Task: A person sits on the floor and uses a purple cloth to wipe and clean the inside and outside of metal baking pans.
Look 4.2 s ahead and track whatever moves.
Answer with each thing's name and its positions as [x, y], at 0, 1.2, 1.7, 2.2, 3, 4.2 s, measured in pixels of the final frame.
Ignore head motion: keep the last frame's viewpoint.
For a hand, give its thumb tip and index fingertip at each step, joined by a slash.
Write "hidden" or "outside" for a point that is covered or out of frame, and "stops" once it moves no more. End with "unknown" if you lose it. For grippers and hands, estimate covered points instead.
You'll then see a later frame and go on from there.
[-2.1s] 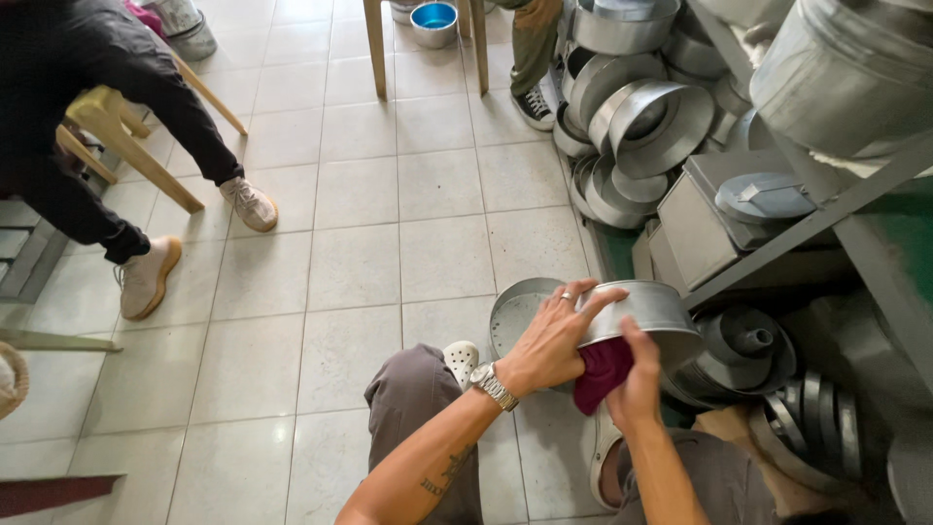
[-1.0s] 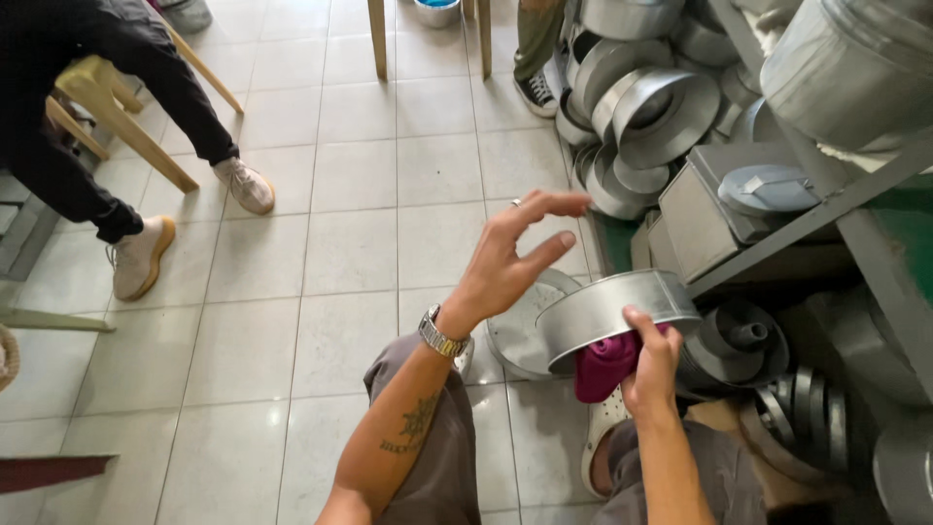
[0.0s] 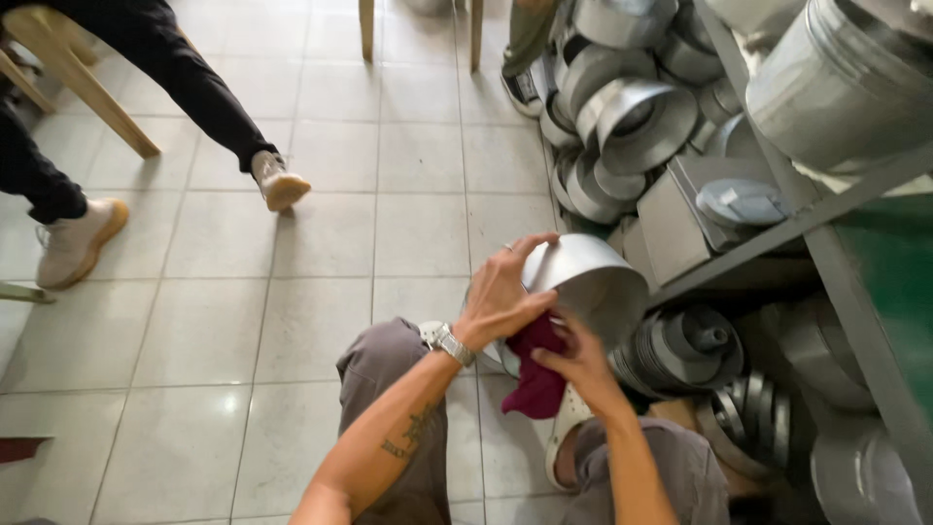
round metal baking pan: [583, 292] [588, 295] [581, 260] [611, 307] [589, 298] [618, 293]
purple cloth: [536, 367] [529, 350] [560, 312] [549, 375] [543, 384] [593, 357]
left hand: [552, 297]/[560, 239] [580, 289]/[567, 236] [544, 262]/[536, 213] [596, 295]/[578, 250] [568, 276]/[552, 237] [572, 329]/[611, 262]
right hand: [529, 357]/[544, 304] [516, 359]/[507, 337] [577, 313]/[578, 304] [553, 342]/[545, 316] [535, 358]/[516, 334] [598, 309]/[610, 295]

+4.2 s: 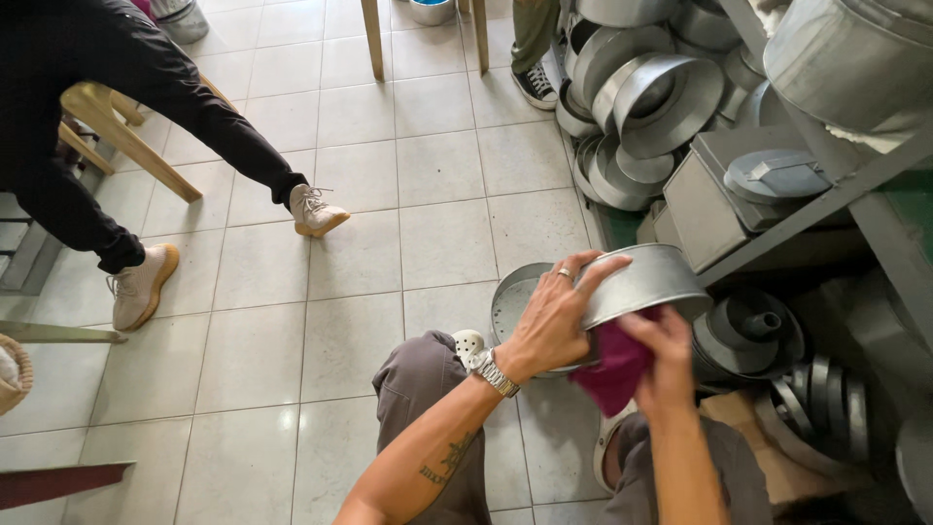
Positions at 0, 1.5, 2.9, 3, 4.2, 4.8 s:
round metal baking pan: [636, 292] [644, 302] [615, 302] [613, 304] [625, 304] [643, 302]
purple cloth: [615, 362] [606, 367] [599, 367] [640, 361] [647, 362] [597, 367]
left hand: [592, 333]/[624, 260] [587, 342]/[629, 281] [560, 328]/[620, 269] [551, 324]/[613, 267] [553, 308]/[613, 251] [567, 315]/[623, 259]
right hand: [616, 311]/[629, 294] [641, 307]/[639, 304] [617, 314]/[622, 319] [684, 308]/[673, 318] [681, 330]/[680, 331] [602, 334]/[610, 322]

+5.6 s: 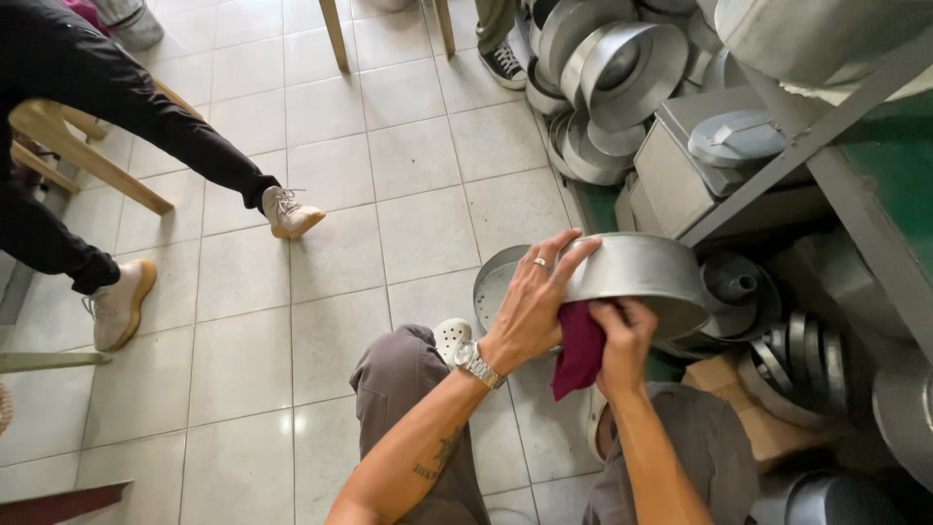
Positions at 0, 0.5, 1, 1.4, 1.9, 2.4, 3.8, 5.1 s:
round metal baking pan: [630, 280] [632, 272] [611, 277] [611, 278] [616, 281] [591, 287] [604, 284] [578, 286]
purple cloth: [577, 347] [584, 345] [623, 336] [609, 336] [639, 333] [600, 346] [620, 339] [544, 295]
left hand: [569, 305]/[596, 241] [561, 304]/[597, 237] [538, 304]/[587, 236] [532, 297]/[576, 230] [546, 295]/[586, 241] [556, 307]/[586, 249] [556, 328]/[587, 254] [534, 243]/[523, 220]
right hand: [579, 296]/[582, 296] [589, 294]/[588, 285] [652, 290]/[654, 290] [634, 284]/[635, 284] [671, 288]/[676, 304] [643, 284]/[636, 285] [643, 275]/[643, 276] [579, 310]/[552, 302]

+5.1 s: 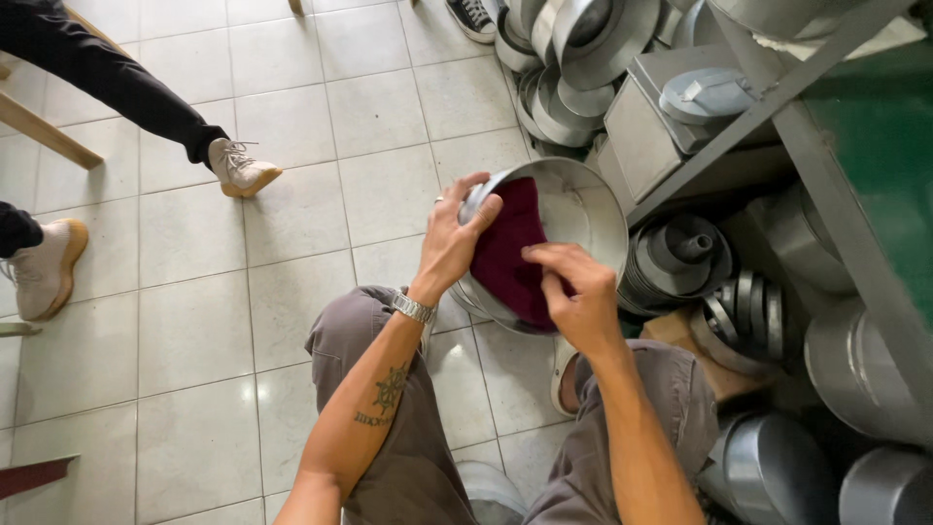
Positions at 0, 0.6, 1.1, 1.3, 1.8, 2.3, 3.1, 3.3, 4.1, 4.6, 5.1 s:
round metal baking pan: [547, 241] [526, 252] [558, 232] [532, 235] [541, 263] [512, 274] [542, 238] [543, 245] [532, 268] [505, 265] [512, 242]
purple cloth: [513, 251] [568, 242] [532, 311] [511, 314] [586, 305] [541, 247] [580, 236] [546, 252] [582, 250] [564, 247] [586, 240]
left hand: [504, 196]/[491, 174] [521, 215]/[499, 176] [522, 212]/[499, 172] [494, 192]/[475, 166] [557, 292]/[523, 285] [507, 229]/[508, 248] [541, 229]/[529, 257] [532, 221]/[514, 259] [516, 246]/[516, 257] [501, 231]/[504, 238] [475, 209]/[486, 219]
right hand: [547, 266]/[521, 257] [545, 297]/[546, 226] [510, 288]/[492, 236] [490, 337]/[483, 279] [554, 320]/[546, 282] [509, 283]/[504, 254] [611, 208]/[599, 206] [571, 243]/[567, 212] [611, 235]/[595, 229] [604, 230]/[602, 225] [582, 244]/[585, 212]

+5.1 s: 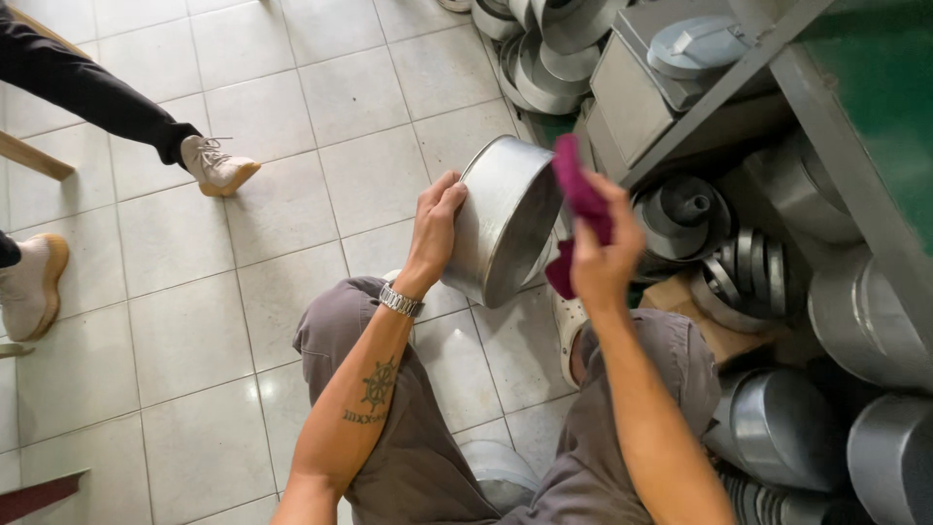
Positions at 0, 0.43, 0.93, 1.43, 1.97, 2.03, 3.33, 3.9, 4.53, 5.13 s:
round metal baking pan: [503, 219] [499, 236] [538, 205] [488, 231] [512, 216] [516, 226] [516, 188] [503, 275] [532, 191] [530, 199]
purple cloth: [579, 211] [527, 188] [583, 238] [502, 230] [518, 211] [530, 211] [561, 246] [568, 285] [571, 264] [502, 303]
left hand: [461, 187]/[473, 197] [471, 200]/[480, 216] [475, 198]/[497, 193] [470, 183]/[483, 217] [481, 190]/[489, 222] [490, 198]/[489, 231] [430, 184]/[435, 217] [498, 238]/[471, 264] [435, 175]/[447, 169] [477, 196]/[461, 140]
right hand: [575, 216]/[576, 182] [535, 199]/[514, 177] [597, 213]/[602, 173] [498, 260]/[471, 213] [525, 238]/[492, 203] [554, 221]/[519, 179] [591, 180]/[580, 192] [540, 218]/[525, 231] [554, 209]/[560, 203] [493, 289]/[468, 257]

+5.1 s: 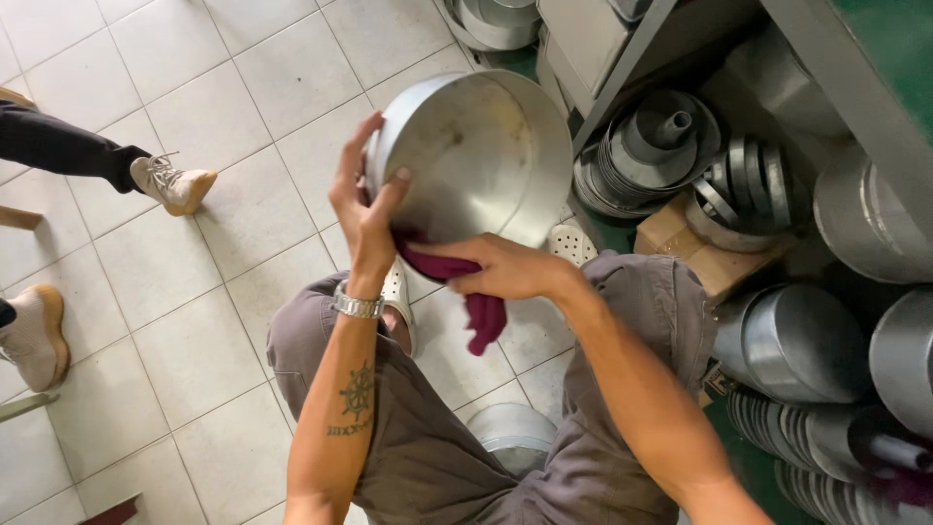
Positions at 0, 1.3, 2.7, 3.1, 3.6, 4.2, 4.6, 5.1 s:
round metal baking pan: [469, 168] [464, 156] [476, 151] [530, 171] [515, 135] [497, 156] [499, 173] [498, 169]
purple cloth: [466, 284] [497, 170] [459, 245] [505, 220] [506, 229] [537, 192] [529, 191] [494, 246]
left hand: [408, 178]/[377, 116] [390, 143]/[371, 109] [393, 168]/[377, 119] [508, 222]/[451, 143] [480, 235]/[455, 129] [456, 223]/[436, 120] [452, 214]/[427, 122] [404, 171]/[397, 119]
right hand: [454, 272]/[421, 243] [511, 208]/[514, 129] [491, 258]/[439, 248] [509, 186]/[504, 157] [477, 198]/[483, 161] [560, 165]/[560, 144] [556, 160]/[559, 145] [491, 258]/[434, 255]

